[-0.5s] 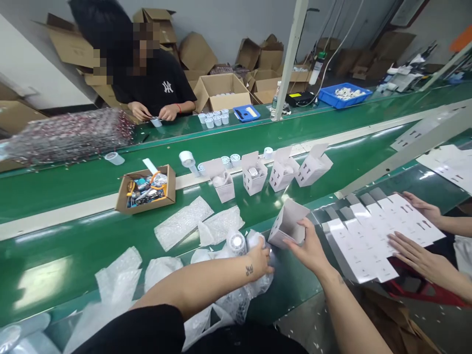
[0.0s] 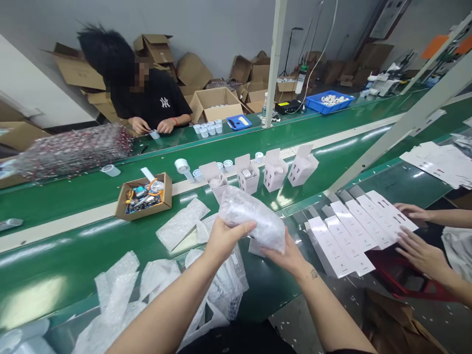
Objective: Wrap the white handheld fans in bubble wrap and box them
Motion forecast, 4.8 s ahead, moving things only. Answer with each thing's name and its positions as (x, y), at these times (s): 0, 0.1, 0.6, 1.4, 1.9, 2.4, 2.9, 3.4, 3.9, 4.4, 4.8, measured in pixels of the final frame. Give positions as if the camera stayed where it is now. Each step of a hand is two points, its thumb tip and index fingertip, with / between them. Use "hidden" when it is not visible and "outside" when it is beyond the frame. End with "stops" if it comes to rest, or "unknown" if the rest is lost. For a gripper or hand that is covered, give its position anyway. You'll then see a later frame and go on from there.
white product box: (258, 246) (259, 243) (267, 240) (204, 178) (215, 199) (240, 189) stops
bubble-wrapped white fan: (251, 218) (245, 221) (258, 247) (185, 179) (186, 205) hidden hidden hidden hidden hidden hidden
white handheld fan: hidden hidden outside outside outside outside outside (34, 340) (185, 297) outside (148, 326)
bubble wrap bag: (206, 229) (206, 229) (206, 229) (193, 215) (163, 298) (163, 294) (163, 294) (163, 294) (163, 284) (138, 291) (145, 290)
left hand: (252, 224)/(246, 214) (249, 223)/(241, 217) (272, 268)/(272, 257) (183, 230)/(184, 225) (153, 337)/(164, 304) outside outside outside (130, 302)/(118, 313) (17, 340)/(46, 328) (74, 300)/(68, 317)
right hand: (265, 247)/(272, 224) (259, 249)/(269, 229) (260, 257)/(266, 236) (188, 187)/(186, 172) (191, 213)/(191, 194) (180, 332)/(182, 314) outside/(150, 322) (135, 320)/(157, 283) (178, 288)/(185, 284) (141, 348)/(145, 328) (139, 324)/(148, 314)

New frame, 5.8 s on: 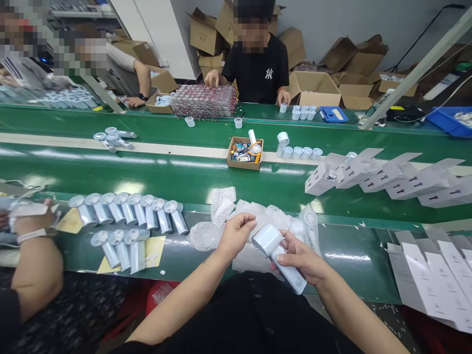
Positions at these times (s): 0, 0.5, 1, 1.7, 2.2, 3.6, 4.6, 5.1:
white handheld fan: (279, 256) (287, 265) (290, 269) (299, 265) (301, 274) (328, 245) stops
white handheld fan: (137, 250) (137, 250) (137, 250) (137, 250) (137, 250) (196, 213) (256, 261) (264, 269)
bubble wrap bag: (251, 218) (253, 211) (259, 217) (270, 223) (272, 226) (329, 248) stops
bubble wrap bag: (206, 236) (206, 236) (206, 236) (206, 236) (206, 236) (206, 236) (206, 229) (253, 214)
left hand: (256, 223)/(256, 220) (261, 241)/(266, 244) (265, 259)/(279, 261) (282, 254)/(285, 258) (287, 264)/(289, 269) (197, 216)/(200, 226) (216, 238)/(219, 240) (234, 251)/(239, 256)
right hand: (280, 260)/(274, 236) (280, 257)/(274, 239) (287, 254)/(294, 248) (298, 248)/(305, 257) (296, 260)/(295, 254) (321, 229)/(328, 230) (248, 257)/(238, 236) (256, 255)/(260, 248)

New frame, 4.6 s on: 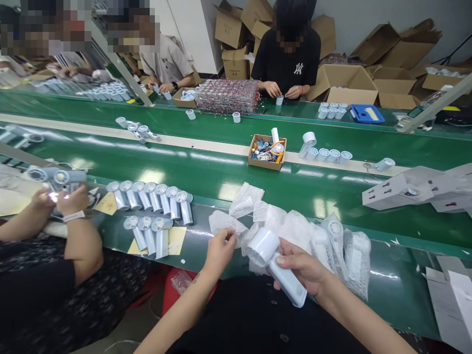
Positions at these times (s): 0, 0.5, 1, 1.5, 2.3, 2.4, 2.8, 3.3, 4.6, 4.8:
white handheld fan: (277, 265) (287, 277) (310, 296) (348, 321) (357, 259) (357, 255) (352, 255) stops
white handheld fan: (162, 237) (162, 237) (162, 237) (162, 237) (161, 232) (161, 231) (200, 225) (328, 214) (369, 301) (366, 286)
bubble wrap bag: (226, 225) (279, 219) (297, 237) (349, 321) (357, 257) (357, 253) (352, 256) stops
bubble wrap bag: (246, 200) (246, 200) (246, 200) (246, 200) (246, 200) (246, 200) (246, 200) (248, 194) (352, 294) (343, 287)
left hand: (236, 236)/(238, 238) (261, 255)/(266, 261) (319, 263)/(310, 264) (372, 322)/(364, 327) (172, 241)/(160, 247) (169, 240)/(156, 246) (205, 233)/(206, 241) (273, 196)/(270, 196) (354, 302)/(348, 309) (353, 294)/(351, 288)
right hand: (276, 264)/(263, 239) (284, 263)/(285, 255) (330, 270)/(329, 281) (375, 282)/(349, 286) unknown

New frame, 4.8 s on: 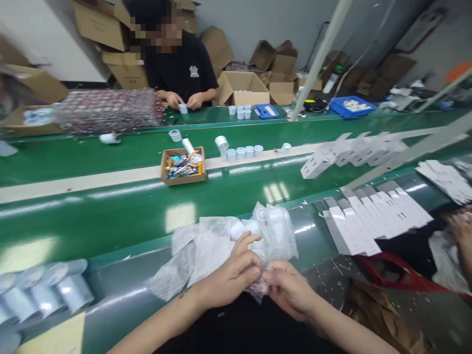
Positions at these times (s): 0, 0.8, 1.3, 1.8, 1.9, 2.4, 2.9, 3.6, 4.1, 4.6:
white product box: (338, 232) (336, 214) (340, 201) (347, 202) (351, 189) (344, 147) (365, 152) stops
white product box: hidden hidden (366, 225) (366, 225) (362, 222) (347, 200) (333, 198) (322, 207) (353, 207) (341, 194)
white handheld fan: (281, 231) (281, 231) (281, 231) (281, 231) (281, 231) (281, 231) (279, 227) (319, 194) (321, 213) (310, 208)
white handheld fan: (258, 277) (313, 182) (324, 201) (323, 210) (322, 204) (321, 179) (320, 158) hidden hidden hidden
bubble wrap bag: (281, 233) (281, 233) (281, 233) (281, 233) (281, 233) (281, 233) (279, 227) (316, 195) hidden hidden
bubble wrap bag: (258, 280) (289, 193) (311, 206) hidden hidden hidden hidden hidden hidden hidden
left hand: (261, 284)/(263, 277) (293, 175)/(280, 178) (311, 205)/(318, 206) (311, 226)/(316, 225) (316, 215)/(314, 215) (314, 176)/(312, 173) (286, 249)/(292, 253) (315, 183)/(309, 185) (322, 203)/(322, 204) (310, 215)/(307, 216)
right hand: (263, 276)/(272, 285) (329, 218)/(325, 204) (306, 221)/(315, 205) (329, 226)/(329, 210) (336, 221)/(340, 205) (343, 215)/(345, 201) (322, 212)/(330, 200) (305, 219)/(319, 203) (303, 218)/(312, 203) (335, 206)/(339, 193)

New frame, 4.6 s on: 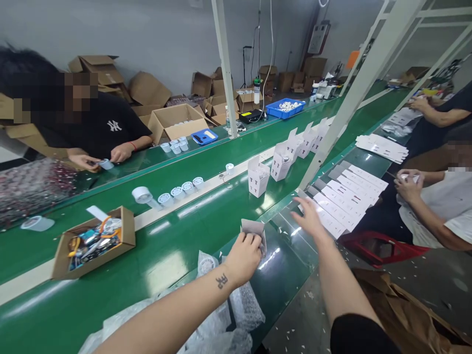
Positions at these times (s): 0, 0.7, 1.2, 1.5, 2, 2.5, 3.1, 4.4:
white product box: (254, 235) (232, 194) stops
white product box: (323, 218) (285, 217) (247, 239) (243, 266) (231, 270) (238, 253) (200, 211) (200, 211)
white product box: hidden hidden (326, 220) (326, 220) (326, 220) (330, 210) (278, 224) (227, 279)
white handheld fan: (246, 305) (242, 293) (217, 263) (215, 269) (236, 266) (241, 256) (210, 203) hidden
white handheld fan: (256, 241) (233, 188) hidden hidden hidden hidden hidden hidden
bubble-wrapped white fan: hidden hidden hidden (214, 302) (214, 302) (214, 302) (214, 302) (210, 282)
bubble wrap bag: (246, 307) (243, 295) (210, 267) (206, 281) (229, 276) hidden hidden hidden
left hand: (255, 254)/(254, 254) (248, 279)/(257, 280) (226, 262)/(225, 246) (215, 254)/(207, 255) (238, 265)/(235, 251) (235, 272)/(246, 268) (222, 246)/(227, 243) (191, 282)/(202, 276)
right hand: (287, 222)/(288, 205) (290, 225)/(286, 210) (250, 268)/(250, 241) (246, 270)/(253, 242) (234, 277)/(239, 250) (307, 212)/(305, 196) (287, 235)/(282, 213) (225, 301)/(222, 270)

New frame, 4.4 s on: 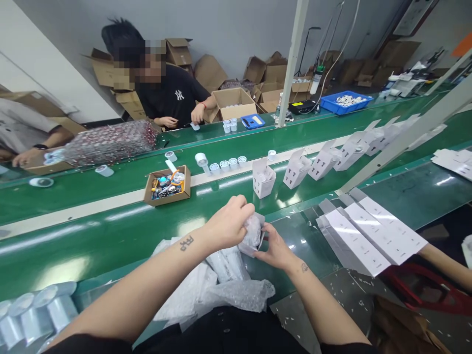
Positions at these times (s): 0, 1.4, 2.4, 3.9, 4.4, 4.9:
white product box: (258, 241) (256, 242) (248, 183) stops
white product box: (341, 244) (341, 244) (284, 212) (238, 186) (222, 181) (225, 189)
white product box: hidden hidden hidden (389, 207) (348, 215) (291, 226)
bubble-wrapped white fan: (251, 234) (254, 245) (239, 180) hidden hidden hidden
bubble-wrapped white fan: (233, 264) hidden (220, 244) (228, 175) (220, 180) (225, 187)
left hand: (241, 227)/(249, 226) (247, 251)/(247, 252) (236, 281)/(243, 283) (225, 204)/(224, 196) (228, 199)/(222, 194) (219, 264)/(224, 263)
right hand: (255, 255)/(258, 232) (260, 256)/(253, 238) (283, 227)/(295, 207) (362, 186)/(370, 181) unknown

